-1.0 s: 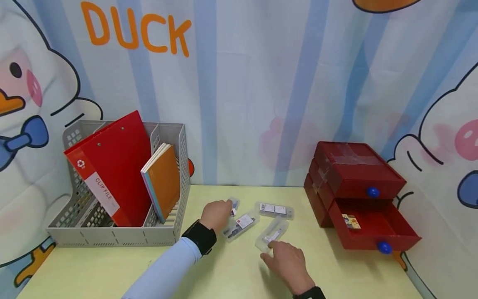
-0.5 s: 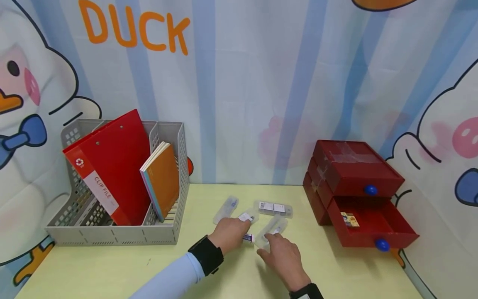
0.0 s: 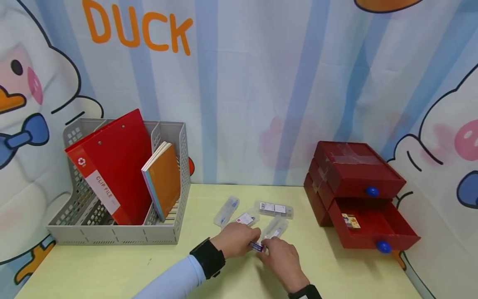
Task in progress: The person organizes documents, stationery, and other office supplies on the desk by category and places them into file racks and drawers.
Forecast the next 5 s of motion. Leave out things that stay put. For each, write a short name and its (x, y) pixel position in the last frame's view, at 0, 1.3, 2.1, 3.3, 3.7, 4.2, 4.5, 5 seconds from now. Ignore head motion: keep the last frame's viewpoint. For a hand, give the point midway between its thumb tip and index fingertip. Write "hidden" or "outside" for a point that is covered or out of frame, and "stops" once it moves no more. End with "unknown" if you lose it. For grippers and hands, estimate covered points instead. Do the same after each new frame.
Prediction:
small eraser in blue and white sleeve: (257, 247) (325, 218) (363, 218) (360, 221) (360, 221) (360, 221) hidden hidden
red drawer with blue knob: (373, 228) (373, 228) (373, 228) (373, 228) (373, 228) (369, 219) (360, 212) (352, 208)
left hand: (251, 238) (224, 226) (221, 227) (220, 228) (219, 228) (217, 229) (215, 231) (212, 232)
right hand: (258, 245) (320, 219) (360, 218) (377, 235) (372, 245) (365, 229) (355, 215) (347, 212)

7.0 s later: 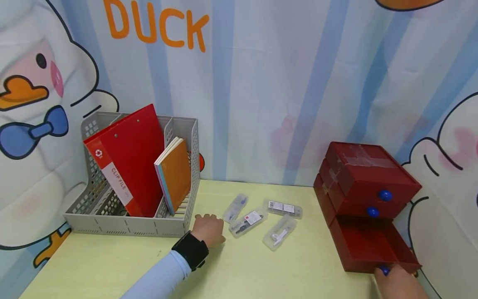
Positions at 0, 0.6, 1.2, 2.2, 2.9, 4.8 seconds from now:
clear plastic stationery case: (279, 233) (279, 233) (279, 233) (287, 228) (304, 220) hidden
right hand: (371, 268) (350, 244) (301, 231) (282, 232) (302, 227) unknown

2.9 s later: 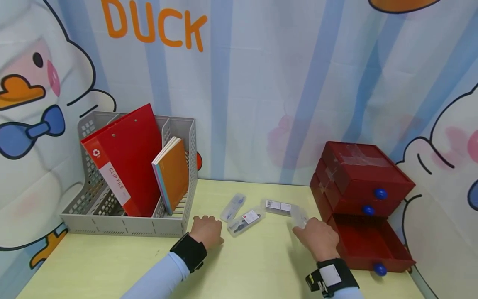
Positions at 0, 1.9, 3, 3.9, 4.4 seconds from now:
clear plastic stationery case: (301, 218) hidden (344, 238) stops
clear compass case with red-marked label: (246, 221) (246, 221) (247, 221) (250, 240) (252, 243)
left hand: (221, 229) (221, 228) (236, 222) (232, 227) (232, 233)

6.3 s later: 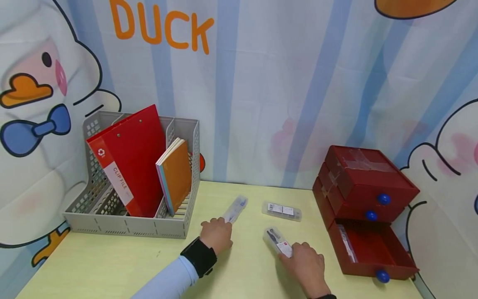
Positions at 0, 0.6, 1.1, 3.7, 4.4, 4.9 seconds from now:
clear compass case with red-marked label: (279, 243) (317, 236) (344, 234) (354, 238) (358, 245) (358, 245)
left hand: (229, 230) (228, 230) (228, 230) (226, 229) (227, 221) (228, 215)
right hand: (283, 248) (315, 240) (340, 241) (344, 243) (308, 238) (298, 243)

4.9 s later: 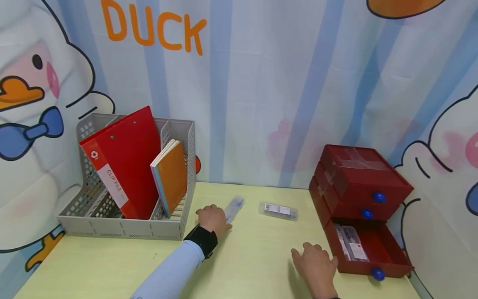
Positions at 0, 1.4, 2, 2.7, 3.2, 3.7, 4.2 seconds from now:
translucent case with bluish contents: (232, 210) (229, 218) (250, 229) (277, 242) (280, 245) (290, 247) (308, 233)
left hand: (225, 216) (222, 223) (241, 231) (263, 244) (264, 250) (243, 240) (235, 237)
right hand: (294, 242) (288, 247) (282, 242) (274, 237) (281, 234) (289, 234) (302, 230)

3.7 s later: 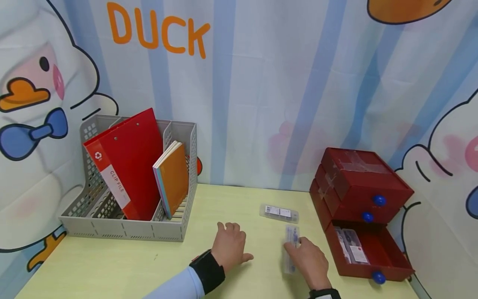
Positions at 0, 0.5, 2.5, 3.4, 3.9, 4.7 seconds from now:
translucent case with bluish contents: (291, 249) (308, 236) (365, 246) (368, 251) stops
left hand: (244, 242) (236, 239) (233, 238) (232, 238) (228, 238) (226, 237)
right hand: (290, 237) (303, 232) (364, 248) (319, 220) (289, 215) (283, 217)

